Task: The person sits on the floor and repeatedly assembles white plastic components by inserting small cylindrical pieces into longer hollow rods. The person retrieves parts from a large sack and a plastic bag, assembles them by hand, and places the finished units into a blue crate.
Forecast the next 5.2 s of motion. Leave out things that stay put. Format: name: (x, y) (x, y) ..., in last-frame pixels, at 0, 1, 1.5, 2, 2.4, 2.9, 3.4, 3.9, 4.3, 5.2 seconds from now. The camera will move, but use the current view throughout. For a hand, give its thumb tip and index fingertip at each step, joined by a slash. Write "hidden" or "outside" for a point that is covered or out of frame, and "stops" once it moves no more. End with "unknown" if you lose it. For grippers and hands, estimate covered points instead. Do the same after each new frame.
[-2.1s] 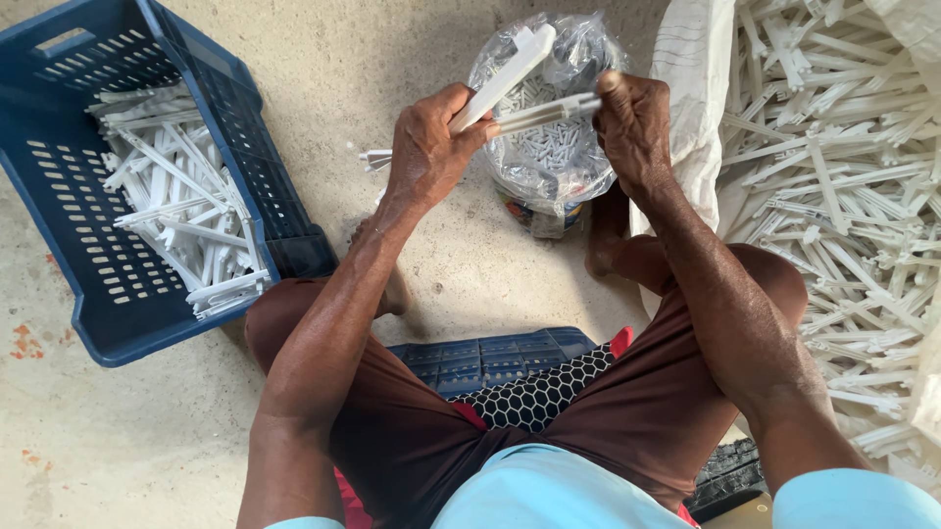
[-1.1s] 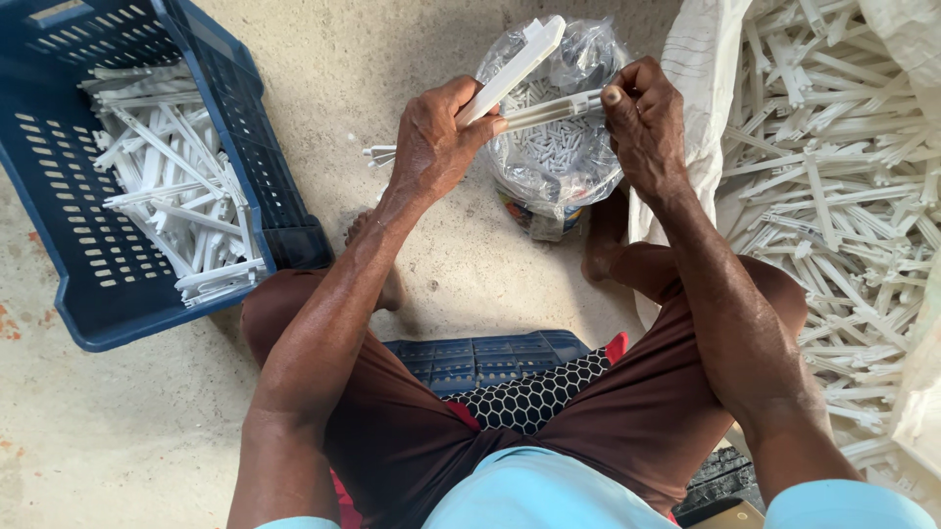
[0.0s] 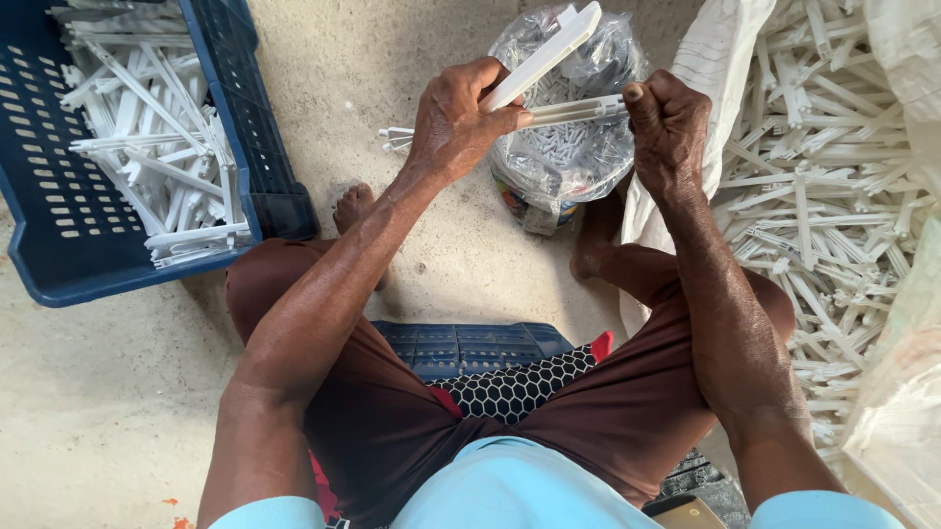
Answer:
long white plastic rod: (500, 93) (199, 53) (314, 39) (498, 82) (516, 99) (524, 100) (519, 107) (520, 107) (525, 109) (515, 106)
handful of small white plastic pins: hidden (615, 175) (593, 139) (649, 126) (670, 116) (670, 111) (660, 107) hidden hidden hidden
left hand: (530, 116)/(514, 104) (207, 44)/(172, 39) (309, 51)/(315, 51) (535, 82)/(519, 81) (554, 109)/(540, 89) (554, 122)/(551, 85) (553, 131)/(552, 96) (556, 129)/(552, 93) (561, 133)/(557, 97) (558, 127)/(551, 104)
right hand: (629, 88)/(636, 122) (595, 131)/(594, 119) (590, 117)/(594, 104) (641, 105)/(644, 82) (673, 78)/(659, 78) (658, 90)/(661, 87) (646, 93)/(646, 88) (653, 86)/(655, 90) (661, 70)/(654, 98) (655, 82)/(655, 103)

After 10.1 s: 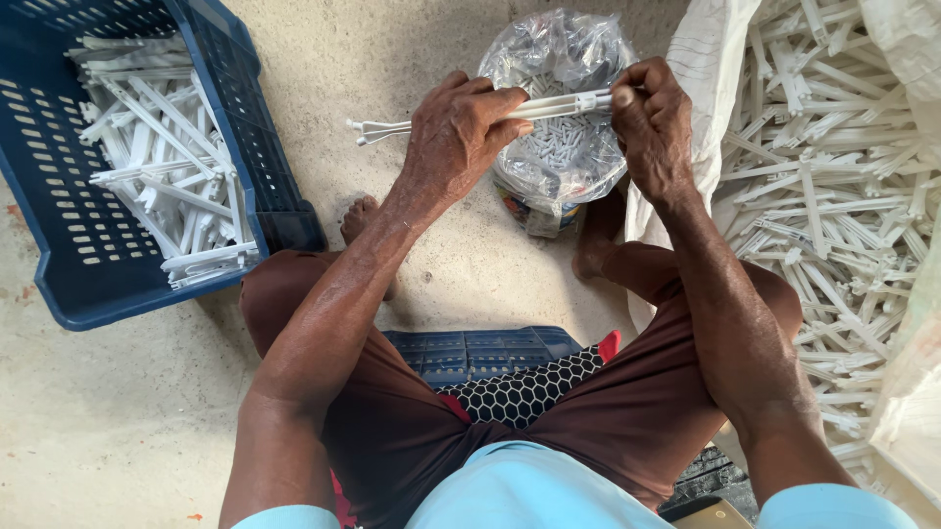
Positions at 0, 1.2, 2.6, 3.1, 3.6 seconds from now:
long white plastic rod: (484, 116) (481, 118) (477, 119) (427, 108) hidden
handful of small white plastic pins: hidden hidden hidden (632, 139) (661, 139)
left hand: (530, 134)/(522, 108) (528, 136)/(527, 101) (526, 134)/(522, 102) (461, 115)/(449, 89) (267, 87)/(218, 32)
right hand: (621, 92)/(621, 104) (611, 90)/(611, 131) (607, 82)/(600, 127) (625, 97)/(623, 112) (653, 93)/(647, 104)

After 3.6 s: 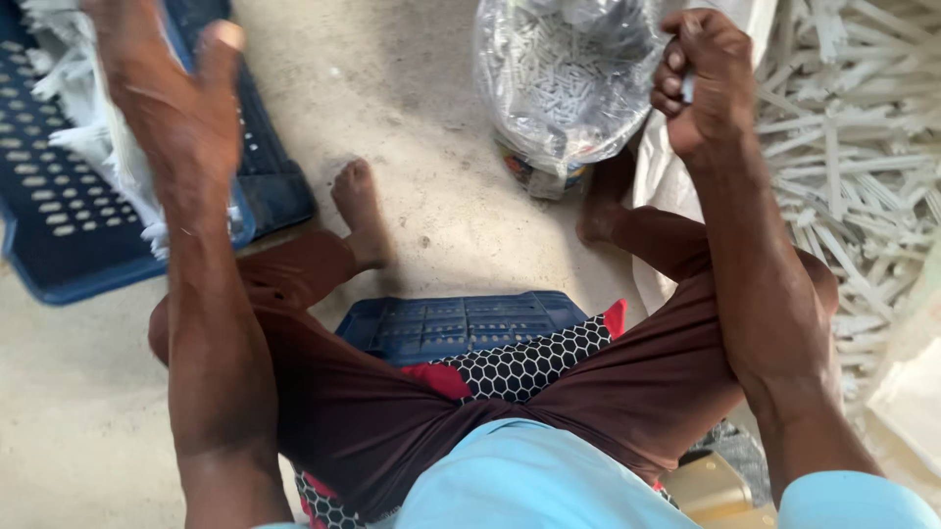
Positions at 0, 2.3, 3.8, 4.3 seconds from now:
long white plastic rod: hidden (782, 316) (808, 224) (616, 76)
long white plastic rod: hidden (841, 354) (872, 251) (749, 29)
left hand: (226, 38)/outside (357, 14)/outside (503, 37)/outside (592, 152)/(591, 119)
right hand: (682, 30)/(674, 44) (804, 319)/(796, 323) (837, 221)/(828, 249) (660, 35)/(657, 44)

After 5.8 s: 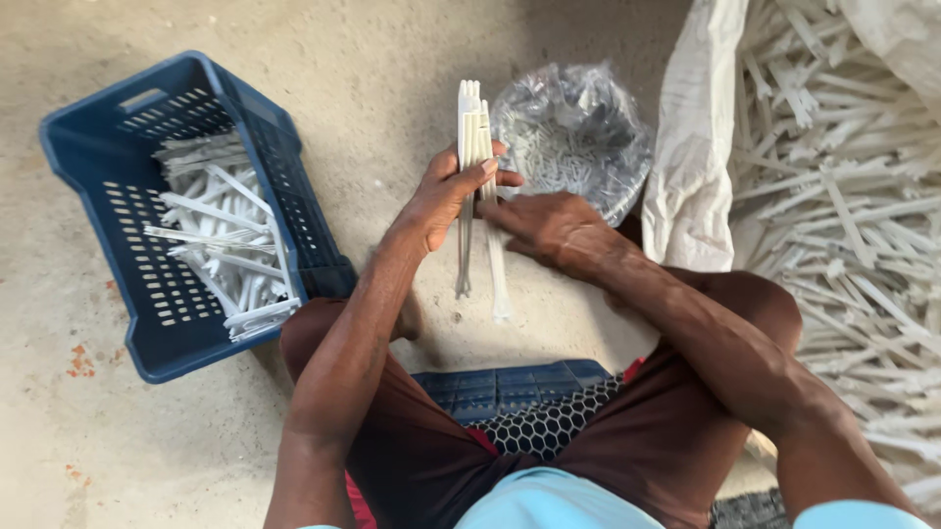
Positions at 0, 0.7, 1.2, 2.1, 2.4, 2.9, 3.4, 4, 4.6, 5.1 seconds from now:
long white plastic rod: (493, 210) (470, 173) (481, 168) (473, 200) stops
long white plastic rod: (466, 188) (447, 161) (470, 164) (468, 186) stops
left hand: (496, 164)/(500, 147) (479, 147)/(480, 144) (505, 156)/(507, 149) (517, 179)/(514, 174) (519, 183)/(512, 179) (521, 186)/(513, 179) stops
right hand: (522, 235)/(496, 215) (603, 145)/(608, 125) (607, 127)/(595, 124) (570, 157)/(571, 146) (571, 157)/(576, 148) (569, 156)/(581, 156) (583, 140)/(585, 168) (582, 144)/(594, 176) (569, 156)/(586, 176) (572, 151)/(587, 166)

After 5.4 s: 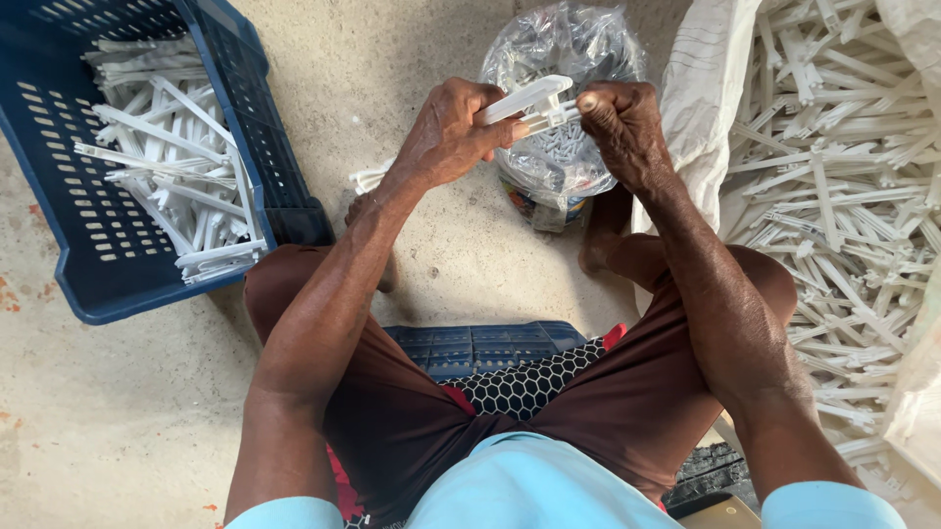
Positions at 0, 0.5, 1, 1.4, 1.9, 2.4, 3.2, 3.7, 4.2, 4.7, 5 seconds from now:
long white plastic rod: (468, 147) (466, 148) (466, 147) (464, 146) (463, 150) (459, 151) (461, 151) (460, 148) (383, 138) hidden hidden
long white plastic rod: (466, 123) (470, 126) (473, 124) (474, 124) (475, 127) (473, 126) (478, 128) (477, 125) (379, 119) (220, 59) (475, 112)
handful of small white plastic pins: hidden hidden hidden hidden hidden hidden hidden hidden (606, 153) (532, 159) (609, 114)
left hand: (525, 133)/(513, 119) (525, 135)/(513, 124) (521, 132)/(511, 119) (522, 133)/(511, 122) (522, 135)/(510, 125) (523, 135)/(510, 126) (527, 137)/(511, 120) (528, 134)/(508, 126) (418, 106)/(397, 93) (251, 75)/(230, 66) (503, 103)/(493, 110)
right hand: (591, 95)/(589, 126) (585, 101)/(588, 133) (584, 101)/(585, 128) (586, 108)/(592, 129) (582, 107)/(587, 130) (574, 108)/(588, 127) (576, 102)/(583, 127) (575, 95)/(571, 129) (594, 109)/(599, 116) (542, 154)/(544, 144) (618, 86)/(625, 102)

